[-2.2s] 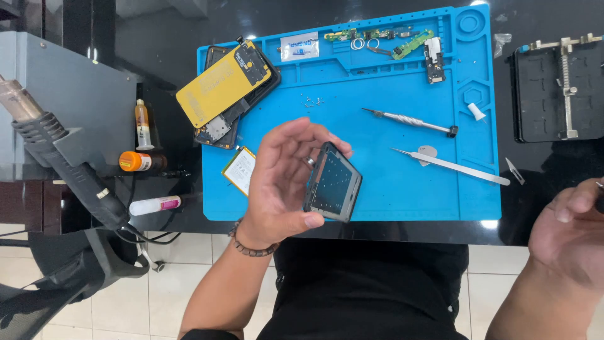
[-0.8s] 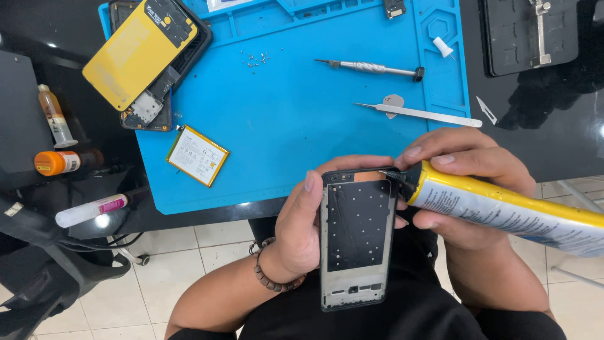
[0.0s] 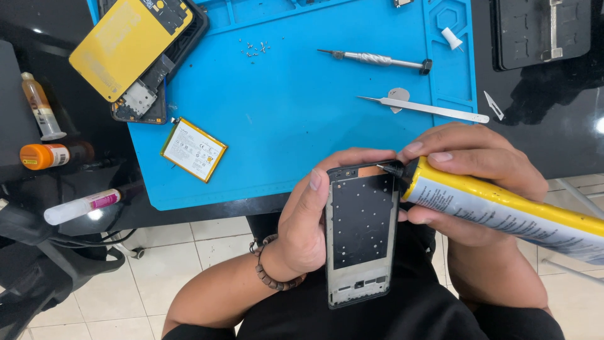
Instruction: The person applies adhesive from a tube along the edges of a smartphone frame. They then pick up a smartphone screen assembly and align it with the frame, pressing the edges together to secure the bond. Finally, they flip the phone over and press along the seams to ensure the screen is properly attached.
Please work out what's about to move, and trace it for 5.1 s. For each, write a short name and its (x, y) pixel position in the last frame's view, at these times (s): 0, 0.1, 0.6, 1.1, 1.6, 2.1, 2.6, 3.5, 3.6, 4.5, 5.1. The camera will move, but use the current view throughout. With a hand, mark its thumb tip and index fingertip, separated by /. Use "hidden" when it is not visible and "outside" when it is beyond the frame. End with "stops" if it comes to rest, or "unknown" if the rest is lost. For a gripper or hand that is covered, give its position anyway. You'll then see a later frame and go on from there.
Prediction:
yellow and silver adhesive tube: (505, 211) (503, 210) (497, 206) (496, 205) (495, 205) (503, 203) (518, 201) (511, 196) (510, 195) (522, 192) (511, 193)
left hand: (321, 170)/(389, 155) (320, 168)/(387, 155) (320, 169)/(386, 154) (319, 169)/(385, 156) (318, 168)/(385, 155) (318, 164)/(385, 153) (318, 162)/(382, 155) (318, 160)/(381, 151) (317, 159)/(382, 150) (315, 159)/(381, 147) (314, 161)/(377, 146)
right hand: (406, 216)/(433, 157) (406, 216)/(432, 158) (402, 211)/(427, 154) (406, 209)/(427, 155) (404, 208)/(426, 155) (406, 203)/(428, 153) (410, 200)/(428, 148) (407, 198)/(424, 147) (407, 197)/(425, 146) (433, 195)/(452, 141) (412, 195)/(429, 143)

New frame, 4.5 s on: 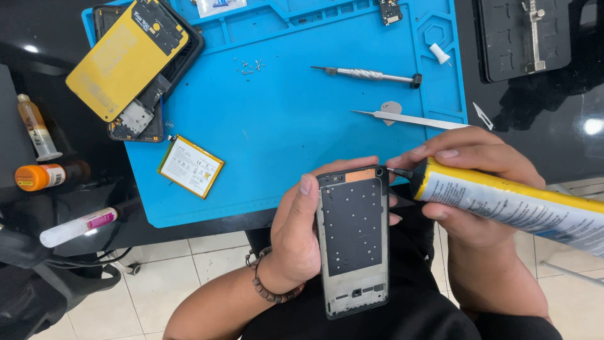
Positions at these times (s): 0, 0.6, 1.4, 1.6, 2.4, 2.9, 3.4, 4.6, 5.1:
black and grey smartphone frame: (353, 242) (350, 241) (339, 227) (333, 219) (316, 187) (311, 184) (311, 182) (315, 182) (316, 183)
yellow and silver adhesive tube: (510, 204) (500, 206) (479, 204) (461, 205) (391, 178) (374, 178) (373, 179) (390, 194) (397, 206)
left hand: (310, 177)/(373, 162) (309, 179)/(370, 161) (295, 177)/(348, 151) (288, 173)/(340, 147) (315, 169)/(304, 120) (307, 161)/(299, 116) (306, 155)/(299, 116) (307, 154)/(303, 120) (309, 156)/(305, 122)
right hand: (426, 209)/(441, 156) (406, 209)/(420, 159) (384, 192)/(401, 150) (370, 191)/(387, 150) (337, 178)/(346, 126) (327, 169)/(337, 131) (330, 168)/(337, 131) (343, 184)/(347, 147) (349, 199)/(353, 161)

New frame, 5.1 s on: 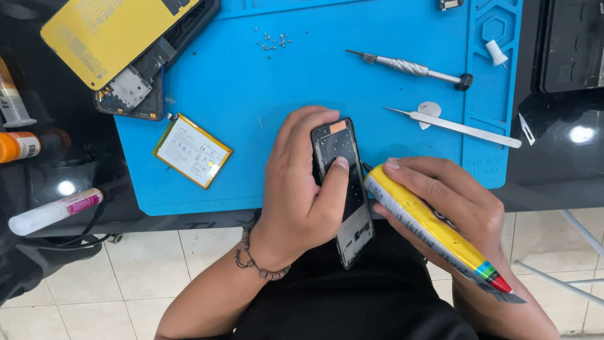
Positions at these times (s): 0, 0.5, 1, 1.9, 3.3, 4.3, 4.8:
black and grey smartphone frame: (343, 192) (344, 192) (343, 193) (345, 195) (343, 195) (271, 162) (264, 196)
yellow and silver adhesive tube: (434, 229) (436, 243) (437, 257) (441, 281) (439, 308) (530, 249) (481, 216)
left hand: (339, 159)/(338, 118) (339, 159)/(338, 118) (338, 160)/(339, 119) (338, 162)/(339, 121) (338, 162)/(340, 123) (250, 160)/(199, 108) (276, 210)/(182, 160)
right hand: (376, 210)/(389, 170) (381, 222)/(392, 184) (383, 238)/(396, 197) (385, 258)/(397, 219) (394, 287)/(400, 244) (430, 229)/(456, 186) (386, 206)/(412, 150)

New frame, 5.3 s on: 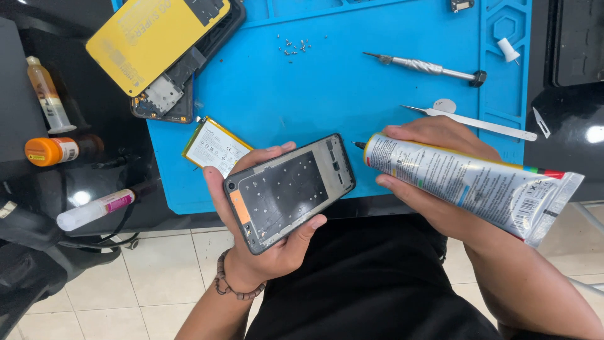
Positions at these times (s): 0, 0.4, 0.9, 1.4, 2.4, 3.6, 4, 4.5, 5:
yellow and silver adhesive tube: (462, 184) (440, 177) (432, 172) (431, 176) (431, 191) (447, 231) (456, 228) (531, 181) (543, 182)
left hand: (316, 217)/(213, 168) (312, 216)/(209, 168) (312, 214)/(210, 165) (316, 215)/(216, 167) (321, 217)/(225, 176) (325, 217)/(226, 183) (328, 218)/(232, 190) (326, 231)/(230, 178) (255, 201)/(256, 156)
right hand: (379, 173)/(392, 131) (366, 172)/(373, 128) (362, 167)/(368, 126) (363, 164)/(367, 128) (369, 177)/(371, 144) (381, 213)/(384, 180) (385, 211)/(385, 179) (481, 177)/(484, 127) (463, 178)/(499, 132)

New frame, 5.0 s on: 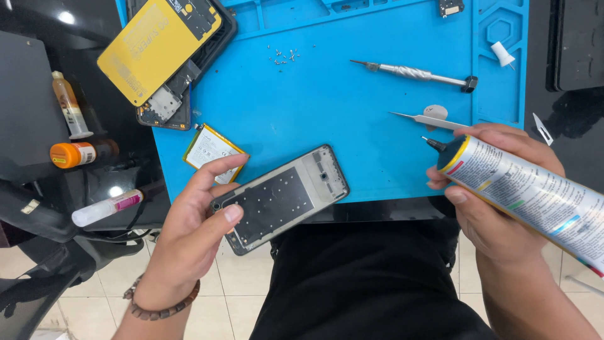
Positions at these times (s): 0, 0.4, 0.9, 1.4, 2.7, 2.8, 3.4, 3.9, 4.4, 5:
black and grey smartphone frame: (281, 199) (291, 227) (312, 184) (313, 193) (305, 187) stops
yellow and silver adhesive tube: (527, 194) (530, 203) (489, 207) (434, 190) (403, 184) (401, 188) (395, 203) (390, 222) (390, 240) (390, 261)
left hand: (237, 205)/(244, 161) (286, 243)/(293, 210) (315, 205)/(289, 145) (316, 188)/(287, 121) (311, 184)/(288, 126) stops
right hand: (447, 187)/(483, 141) (442, 193)/(477, 145) (394, 195)/(425, 143) (362, 175)/(374, 135) (346, 159)/(354, 133) (345, 161)/(351, 136) (345, 176)/(349, 150) (345, 191)/(349, 167) (346, 207)/(350, 183) (349, 225)/(353, 200)

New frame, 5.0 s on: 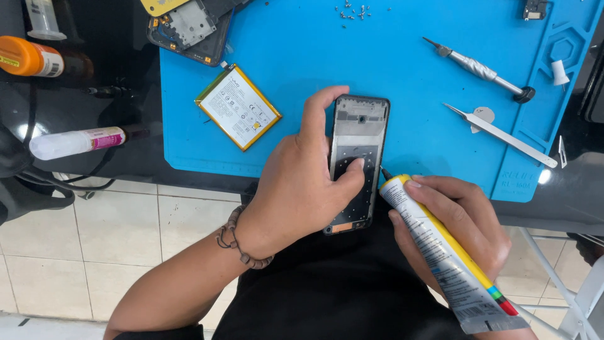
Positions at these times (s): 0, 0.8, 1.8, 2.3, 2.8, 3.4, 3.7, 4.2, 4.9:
black and grey smartphone frame: (357, 163) (358, 166) (357, 167) (359, 167) (360, 131) (358, 85) (357, 80) stops
yellow and silver adhesive tube: (442, 253) (438, 282) (429, 303) (466, 304) (546, 238) (501, 195) (493, 185) stops
left hand: (360, 163)/(349, 92) (361, 164)/(349, 94) (362, 164)/(347, 98) (362, 164)/(349, 96) (367, 135)/(337, 61) (367, 89)/(330, 19) (367, 88)/(327, 17) (366, 86)/(327, 11) (365, 88)/(328, 12)
right hand: (392, 211)/(409, 185) (389, 240)/(405, 214) (389, 267)/(401, 245) (394, 276)/(394, 245) (474, 226)/(528, 186) (421, 180)/(473, 145) (415, 181)/(455, 152) (414, 180)/(452, 151) (422, 175)/(459, 151)

